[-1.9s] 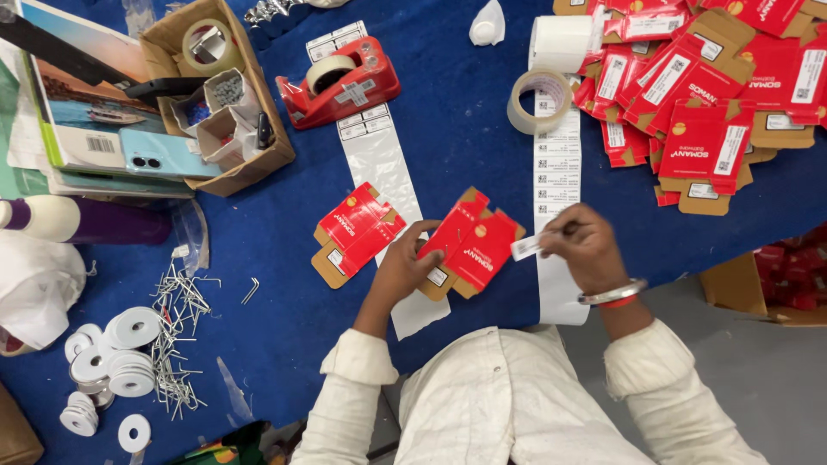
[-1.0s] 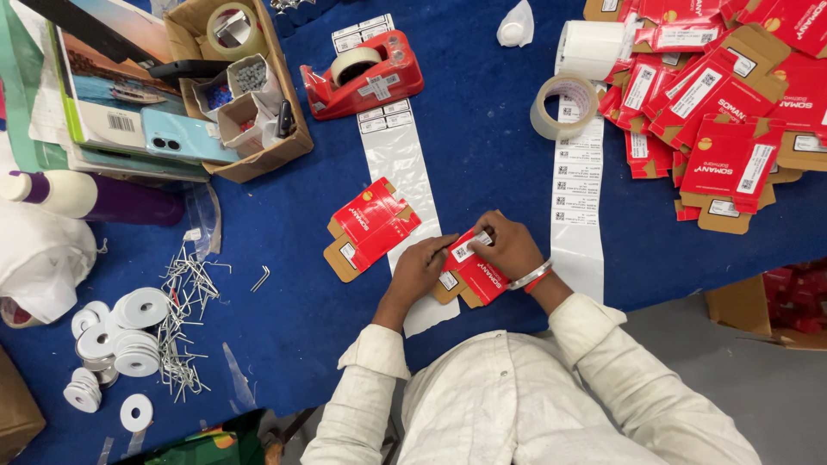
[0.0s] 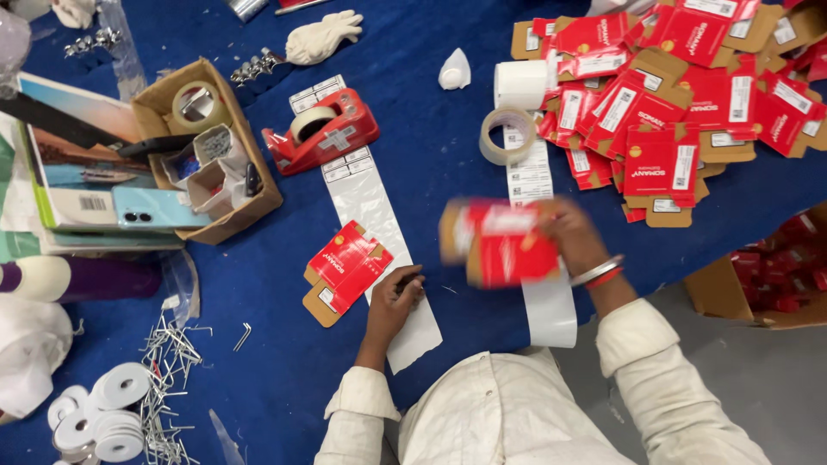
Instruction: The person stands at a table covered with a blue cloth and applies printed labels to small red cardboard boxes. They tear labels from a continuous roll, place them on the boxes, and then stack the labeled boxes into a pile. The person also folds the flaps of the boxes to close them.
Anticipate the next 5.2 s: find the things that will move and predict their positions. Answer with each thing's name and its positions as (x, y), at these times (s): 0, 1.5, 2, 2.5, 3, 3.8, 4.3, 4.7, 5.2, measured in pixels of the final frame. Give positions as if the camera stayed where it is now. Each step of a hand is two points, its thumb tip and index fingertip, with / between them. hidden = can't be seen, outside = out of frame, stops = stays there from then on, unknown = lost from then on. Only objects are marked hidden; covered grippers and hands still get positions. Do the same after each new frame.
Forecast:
red cardboard box: (501, 243) (650, 69) stops
red cardboard box: (346, 270) (457, 293) (459, 292) (458, 291) (456, 287) (455, 288) (465, 292) (710, 27) hidden
white printed label: (508, 222) (642, 88) stops
white printed label: hidden (528, 230) (530, 229) (539, 251) (483, 295) (469, 299) (476, 307) (692, 7) hidden
left hand: (419, 280)/(420, 267) (441, 289)/(430, 265) (442, 288)/(432, 267) (441, 285)/(431, 265) (445, 303)/(435, 261) (442, 299)/(431, 262) (426, 275)/(420, 252) (433, 274)/(425, 253) (433, 269)/(428, 251)
right hand: (538, 220)/(532, 208) (544, 228)/(546, 220) (542, 226)/(544, 219) (545, 260)/(551, 253) (484, 294)/(489, 282) (482, 274)/(492, 252) (484, 278)/(495, 287) (604, 201)/(593, 204) (580, 226)/(585, 229)

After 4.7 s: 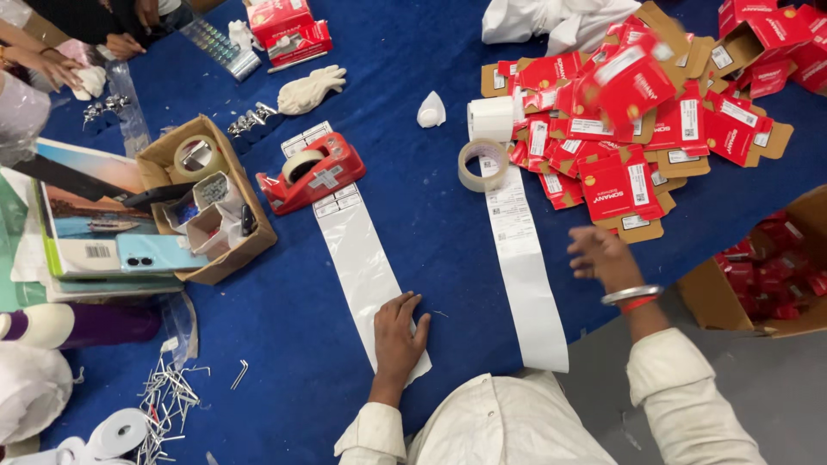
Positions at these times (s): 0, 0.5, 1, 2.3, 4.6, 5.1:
red cardboard box: (636, 78) hidden hidden hidden hidden (640, 20)
white printed label: (620, 63) hidden hidden hidden hidden outside
left hand: (427, 315)/(418, 296) (428, 311)/(421, 294) (426, 311)/(421, 293) (435, 294)/(424, 279) unknown
right hand: (579, 232)/(572, 235) (562, 257)/(567, 260) (566, 267)/(571, 270) outside (746, 270)/(733, 274) (783, 228)/(770, 219)

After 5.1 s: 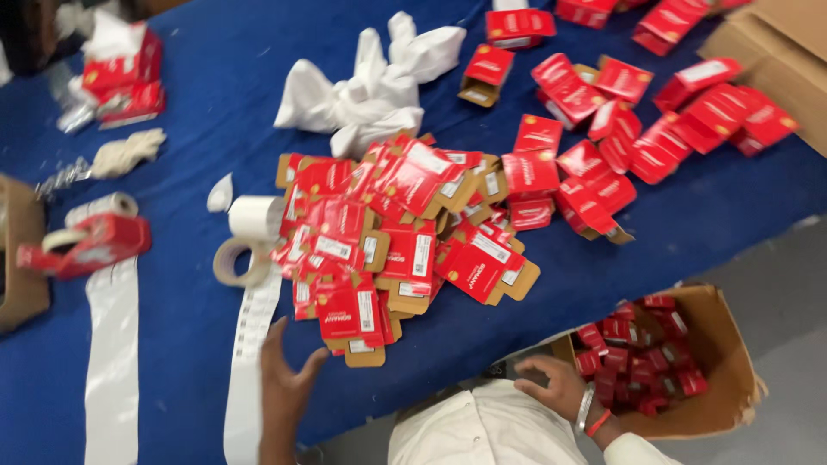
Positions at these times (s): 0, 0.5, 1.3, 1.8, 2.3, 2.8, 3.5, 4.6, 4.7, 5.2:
red cardboard box: (481, 264) (457, 244) (444, 250) (444, 250) (444, 250) (444, 250) (471, 247) (480, 262) (490, 260) (544, 271)
folded red box: (530, 173) (530, 173) (513, 102) (502, 54) (514, 111) stops
folded red box with open flap: (486, 74) (486, 74) (486, 74) outside (469, 80) stops
folded red box: (713, 116) (713, 116) (713, 116) (713, 116) (713, 116) (713, 116) (552, 44) hidden hidden hidden
folded red box: (696, 81) (696, 81) (696, 81) (696, 81) (696, 81) (696, 81) (561, 3) hidden hidden hidden
folded red box: (762, 124) (762, 124) (762, 124) (762, 124) (762, 124) (752, 102) (586, 58) hidden hidden hidden
folded red box: (588, 207) (588, 207) (547, 153) (528, 43) (523, 23) (513, 19) (513, 19) hidden hidden hidden
folded red box: (659, 147) (659, 147) (659, 147) (586, 9) outside outside hidden hidden hidden hidden
folded red box: (615, 132) (615, 132) (615, 132) outside outside outside hidden hidden hidden hidden
folded red box: (566, 88) (566, 88) (566, 88) outside hidden hidden hidden hidden hidden hidden
folded red box: (620, 81) (620, 81) (620, 81) outside outside outside hidden hidden hidden hidden
folded red box: (519, 26) (519, 26) (519, 26) (519, 26) outside outside hidden hidden hidden hidden
left hand: (328, 351)/(284, 320) (372, 341)/(332, 322) (538, 192)/(509, 145) (541, 107)/(534, 79) (502, 264)/(488, 253) (493, 278)/(472, 259) (514, 267)/(495, 246) (434, 269)/(426, 256) (438, 272)/(430, 255) (508, 303)/(507, 286)
right hand: (517, 380)/(518, 364) (442, 265)/(463, 225) (535, 181)/(588, 143) (513, 75)/(557, 38) (513, 40)/(554, 7) (720, 109)/(783, 103) (585, 93)/(599, 77) (533, 283)/(519, 264) (536, 294)/(516, 277) (549, 286)/(549, 222)

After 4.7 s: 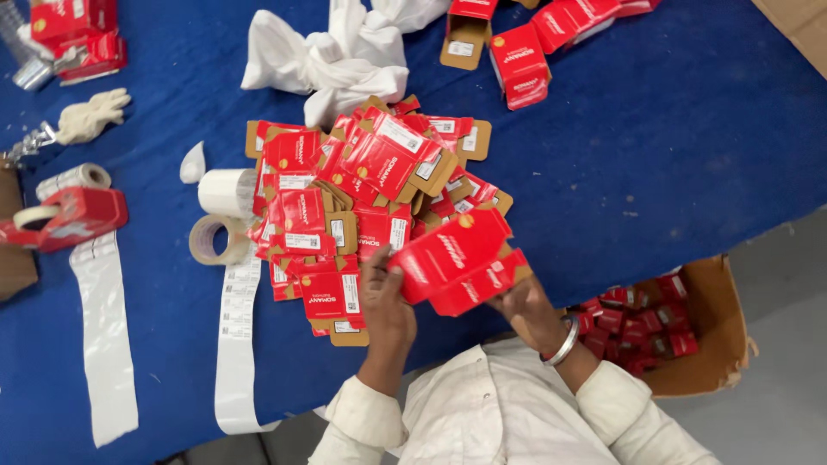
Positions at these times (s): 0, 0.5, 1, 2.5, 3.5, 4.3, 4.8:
red cardboard box: (459, 261) (515, 282) (494, 259) (487, 249) (496, 259) (492, 265) (527, 273)
left hand: (401, 270)/(394, 249) (479, 305)/(481, 282) (496, 264)/(478, 237) unknown
right hand: (508, 300)/(495, 269) (515, 308)/(532, 218) (494, 286)/(506, 234) (494, 264)/(497, 231) (524, 252)/(494, 231) (500, 264)/(497, 248) (530, 252)/(533, 245)

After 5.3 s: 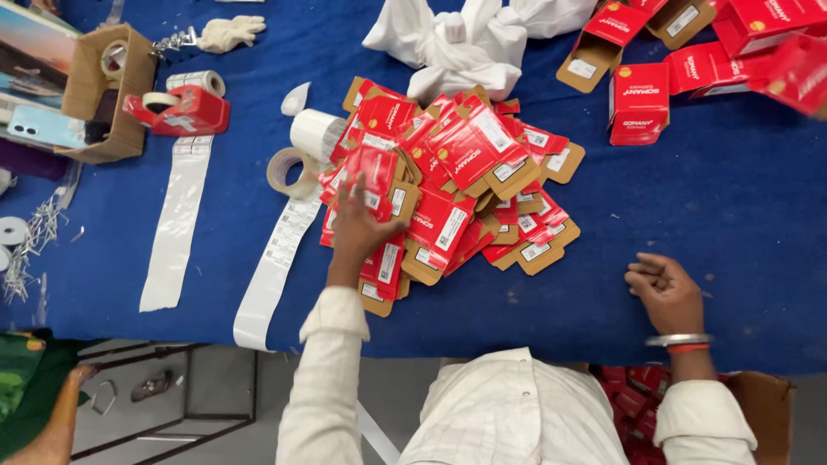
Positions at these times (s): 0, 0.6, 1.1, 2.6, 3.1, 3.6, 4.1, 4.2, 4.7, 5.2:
red cardboard box: (795, 75) outside stops
red cardboard box: (381, 265) (381, 265) (356, 236) (431, 234) (422, 232) (423, 229) (433, 236) (433, 234) (431, 248) (446, 261)
black smartphone: hidden hidden hidden (654, 405) (646, 406) (612, 403) (616, 404) (614, 399) hidden hidden
left hand: (410, 227)/(361, 173) (385, 255)/(333, 204) (378, 267)/(336, 220) (439, 267)/(416, 231) (428, 266)/(405, 230) (432, 268)/(407, 231) (444, 271)/(420, 234) (444, 272)/(421, 236) (452, 288)/(422, 241) (447, 296)/(430, 249)
right hand: (645, 265)/(644, 251) (609, 359)/(600, 358) (552, 356)/(552, 357) (676, 402)/(637, 385) (672, 407)/(633, 379) (604, 389)/(599, 373) (602, 406)/(599, 392) (603, 408)/(605, 398) (591, 379)/(590, 397) (562, 370)/(562, 332)

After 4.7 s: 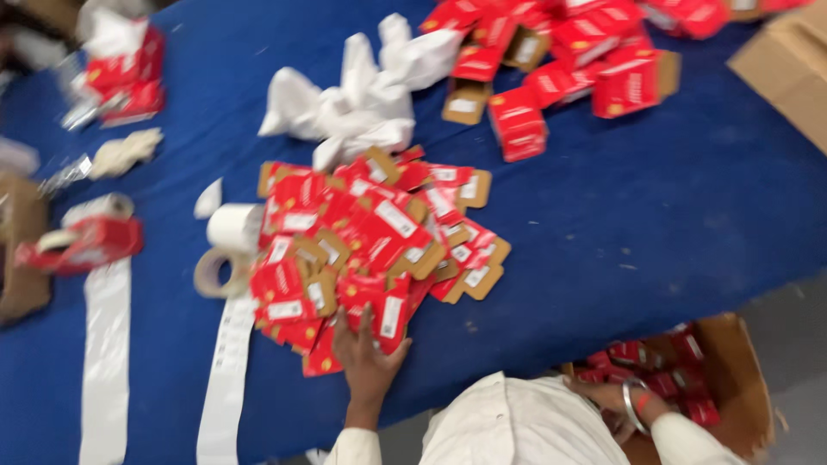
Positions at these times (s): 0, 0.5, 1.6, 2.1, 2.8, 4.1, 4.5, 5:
red cardboard box: (375, 310) (386, 318) (488, 295) (501, 291) (494, 301) (592, 122) (620, 83) (620, 83)
red cardboard box: hidden hidden (406, 308) (406, 308) (406, 308) (411, 310) (449, 313) (480, 315)
left hand: (408, 341)/(365, 306) (403, 351)/(374, 312) (474, 304)/(469, 284) (484, 304)/(471, 297) (480, 313)/(480, 302) (390, 305)/(368, 274) (443, 289)/(439, 260) (487, 358)/(473, 284)
right hand: (567, 383)/(574, 400) (530, 386)/(519, 348) (480, 335)/(508, 272) (511, 306)/(504, 289) (503, 314)/(489, 296) (627, 191)/(596, 182) (447, 361)/(446, 272) (470, 367)/(477, 267)

